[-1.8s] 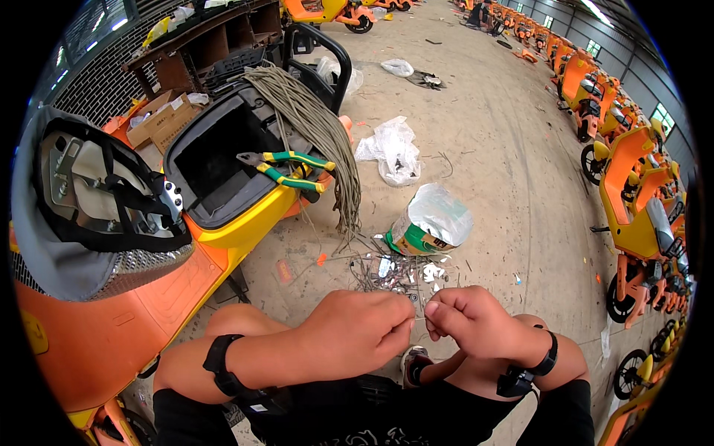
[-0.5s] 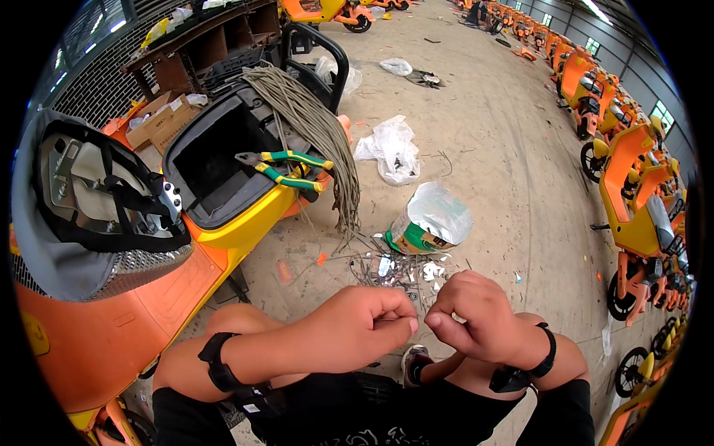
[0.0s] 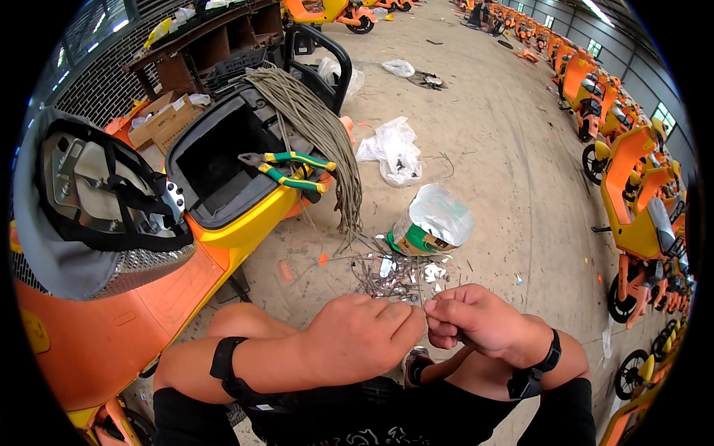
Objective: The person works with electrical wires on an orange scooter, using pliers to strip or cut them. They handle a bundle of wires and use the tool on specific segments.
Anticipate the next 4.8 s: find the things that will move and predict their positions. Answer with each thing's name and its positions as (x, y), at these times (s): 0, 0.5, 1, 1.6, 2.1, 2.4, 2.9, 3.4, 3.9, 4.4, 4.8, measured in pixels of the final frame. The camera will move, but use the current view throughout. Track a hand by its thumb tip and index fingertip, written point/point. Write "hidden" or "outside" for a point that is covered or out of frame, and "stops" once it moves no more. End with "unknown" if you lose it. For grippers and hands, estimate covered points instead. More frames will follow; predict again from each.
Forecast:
left hand: (405, 331)/(408, 317) (412, 319)/(407, 326) (416, 326)/(411, 331) (396, 334)/(402, 317) (403, 318)/(399, 313) (412, 329)/(407, 331) (416, 324)/(411, 329) (410, 331)/(409, 323) (405, 327)/(397, 319) (411, 320)/(406, 326) (414, 326)/(410, 328)
right hand: (427, 303)/(434, 328) (441, 328)/(428, 303) (433, 327)/(436, 318) (425, 300)/(428, 328) (430, 304)/(424, 291) (428, 333)/(424, 314) (427, 326)/(435, 318) (425, 304)/(430, 329) (423, 308)/(421, 305) (436, 327)/(431, 310) (431, 323)/(442, 312)

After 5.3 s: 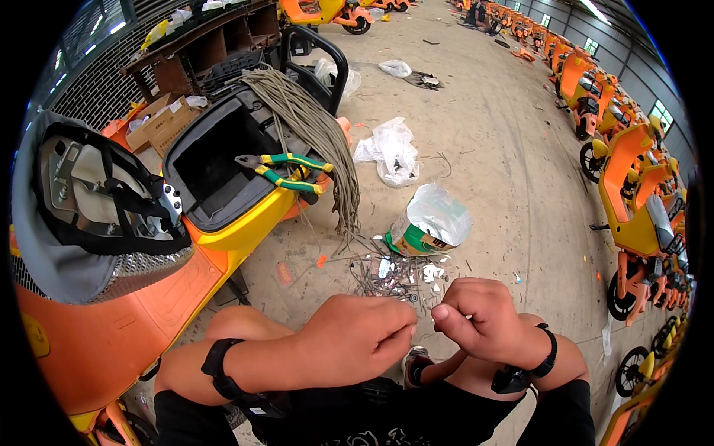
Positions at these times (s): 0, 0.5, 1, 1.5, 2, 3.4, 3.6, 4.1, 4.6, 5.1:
thin electrical wire: (425, 321) (427, 315) (425, 314) (403, 267) (376, 289) (410, 245) (409, 240) (395, 242) (385, 251) (396, 246)
left hand: (410, 334)/(406, 328) (398, 341)/(406, 328) (399, 337)/(407, 322) (404, 244)/(410, 256) (358, 179)/(398, 184) (392, 230)/(403, 234) (400, 226)/(413, 229) (395, 233)/(401, 236) (390, 272)/(398, 257) (430, 259)/(434, 243)
right hand: (429, 317)/(447, 320) (428, 298)/(440, 330) (430, 300)/(442, 334) (391, 323)/(385, 281) (382, 285)/(373, 292) (421, 253)/(420, 248) (414, 249)/(411, 247) (386, 257)/(395, 260) (376, 245)/(375, 249) (296, 215)/(279, 180)

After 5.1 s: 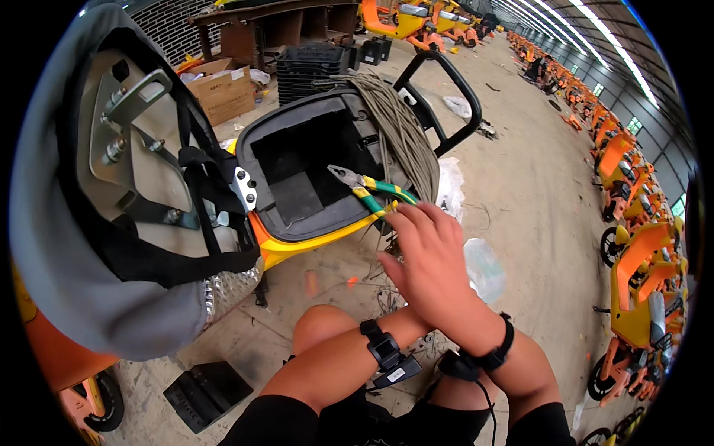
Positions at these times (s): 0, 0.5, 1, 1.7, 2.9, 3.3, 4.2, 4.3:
green and yellow pliers: (371, 192) (371, 193) (528, 267) (490, 328) (493, 328) (506, 317) (490, 321) (492, 319)
thin electrical wire: (457, 300) (468, 299) (479, 297) (468, 287) (470, 324) (471, 317) (473, 348) (473, 337)
left hand: (470, 314)/(477, 299) (479, 297)/(485, 282) (476, 292)/(476, 296) (452, 282)/(462, 279) (460, 289)/(465, 289) (451, 296)/(440, 283) (472, 349)/(464, 356) (470, 329)/(463, 334)
right hand: (391, 254)/(393, 218) (382, 226)/(392, 212) (521, 280)/(510, 266) (485, 355)/(481, 359) (484, 339)/(476, 346) (491, 342)/(487, 328) (479, 352)/(477, 350) (480, 348)/(477, 345)

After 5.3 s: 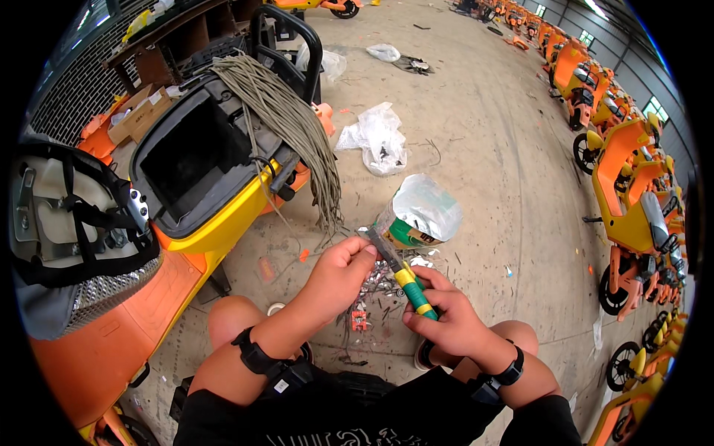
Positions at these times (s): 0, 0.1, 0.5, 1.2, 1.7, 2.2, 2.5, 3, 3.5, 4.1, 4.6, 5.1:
green and yellow pliers: (405, 279) (405, 280) (407, 280) (403, 282) (405, 288) (411, 282) (421, 267) (386, 289) (383, 337) (366, 377) stops
thin electrical wire: (374, 251) (374, 252) (377, 258) (377, 261) (376, 261) (381, 253) (375, 243) (360, 224) (387, 235) (389, 237) (375, 259) (393, 299)
left hand: (374, 249)/(379, 257) (376, 253)/(382, 259) (379, 261)/(386, 263) (376, 261)/(381, 270) (374, 258)/(378, 272) (377, 254)/(383, 265) (365, 241)/(375, 251) (353, 219)/(366, 226) (379, 233)/(388, 240) (385, 239)/(390, 244) (372, 261)/(373, 265) (388, 302)/(388, 309)
right hand: (405, 322)/(407, 313) (405, 322)/(408, 313) (408, 319)/(409, 306) (410, 319)/(407, 315) (416, 319)/(396, 310) (427, 308)/(402, 300) (429, 294)/(408, 285) (383, 299)/(399, 310) (379, 351)/(384, 349) (353, 358)/(360, 353) (389, 329)/(387, 316) (404, 306)/(402, 296)

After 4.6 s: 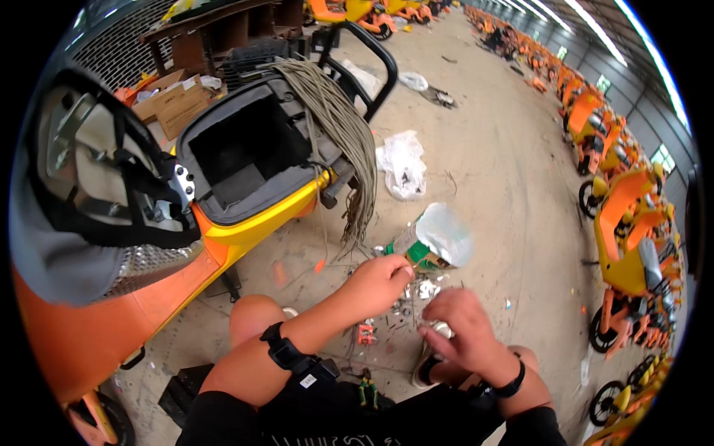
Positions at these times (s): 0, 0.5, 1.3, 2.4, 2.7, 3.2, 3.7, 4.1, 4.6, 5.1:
thin electrical wire: (412, 272) (425, 307) (428, 290) (427, 285) (428, 285) (426, 285) (419, 295) stops
left hand: (410, 273)/(407, 277) (420, 310)/(417, 317) (384, 273)/(386, 285) (406, 274)/(408, 284) (408, 277)/(411, 287) (410, 280)/(413, 289) (412, 287)/(412, 302) (415, 300)/(415, 311) (416, 302)/(414, 314) (414, 299)/(410, 306)
right hand: (423, 332)/(426, 319) (434, 315)/(435, 305) (473, 296)/(476, 291) (456, 275)/(447, 274) (454, 279)/(447, 275) (446, 283)/(441, 279) (429, 313)/(435, 284) (431, 316)/(434, 292) (434, 308)/(439, 298) (450, 276)/(427, 297)

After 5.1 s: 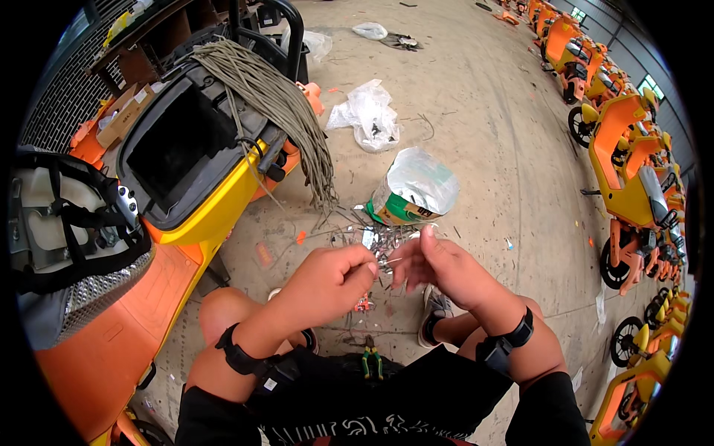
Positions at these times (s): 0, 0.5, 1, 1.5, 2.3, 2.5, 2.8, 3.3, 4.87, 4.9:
left hand: (373, 268)/(372, 276) (377, 273)/(374, 275) (380, 276)/(377, 274) (386, 271)/(383, 265) (376, 267)/(379, 258) (378, 272)/(382, 262) (384, 277)/(385, 266) (385, 279)/(387, 282) (378, 276)/(376, 274) (378, 277)/(376, 275)
right hand: (413, 234)/(392, 262) (401, 255)/(398, 269) (405, 254)/(399, 268) (397, 261)/(394, 266) (421, 229)/(397, 274) (416, 235)/(397, 277) (397, 272)/(396, 273) (401, 285)/(401, 271) (392, 271)/(389, 281) (392, 273)/(389, 279)

